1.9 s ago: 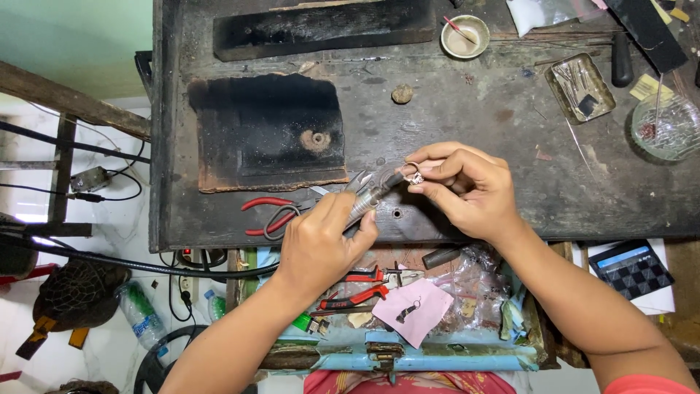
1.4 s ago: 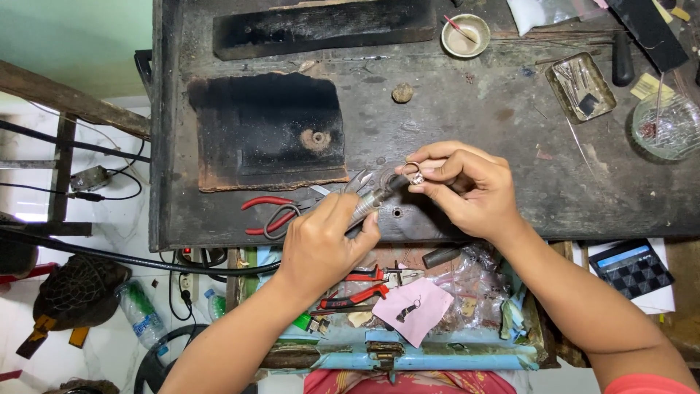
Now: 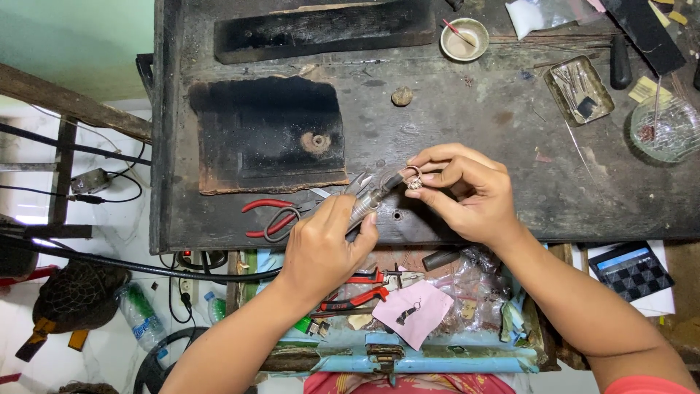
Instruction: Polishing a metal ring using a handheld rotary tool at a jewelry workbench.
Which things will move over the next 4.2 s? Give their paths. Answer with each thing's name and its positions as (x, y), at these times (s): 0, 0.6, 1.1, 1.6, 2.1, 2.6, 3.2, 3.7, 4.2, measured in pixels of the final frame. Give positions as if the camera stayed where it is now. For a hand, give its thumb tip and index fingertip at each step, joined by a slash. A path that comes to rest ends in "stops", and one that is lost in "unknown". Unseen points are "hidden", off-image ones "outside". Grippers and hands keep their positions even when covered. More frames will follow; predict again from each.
right hand: (410, 189)/(424, 184) (412, 186)/(424, 186) (415, 185)/(423, 188) (414, 186)/(422, 187) (415, 186)/(422, 188) (417, 185)/(423, 179) (417, 185)/(419, 178) (417, 187)/(425, 164) (411, 191)/(421, 174)

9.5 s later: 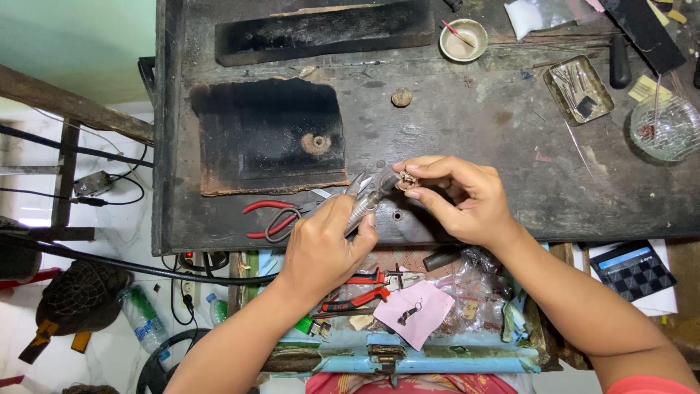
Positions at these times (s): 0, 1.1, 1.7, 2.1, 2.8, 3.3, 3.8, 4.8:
left hand: (369, 221)/(357, 211) (370, 221)/(357, 209) (370, 221)/(357, 211) (371, 222)/(357, 213) (368, 217)/(353, 214) (361, 211)/(353, 202) (367, 213)/(361, 194) (370, 219)/(364, 205)
right hand: (409, 189)/(410, 173) (407, 190)/(409, 174) (408, 189)/(409, 173) (407, 189)/(411, 173) (412, 188)/(415, 161) (407, 182)/(408, 173) (405, 190)/(403, 184) (400, 195)/(404, 190)

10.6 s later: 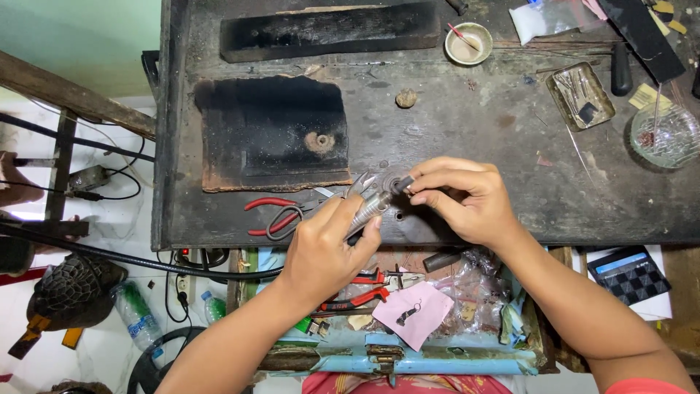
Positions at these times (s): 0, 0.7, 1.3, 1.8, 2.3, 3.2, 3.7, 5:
left hand: (374, 220)/(364, 206) (375, 224)/(365, 210) (374, 220)/(365, 207) (375, 222)/(366, 210) (375, 219)/(364, 207) (372, 220)/(363, 207) (374, 222)/(363, 208) (367, 209)/(360, 190)

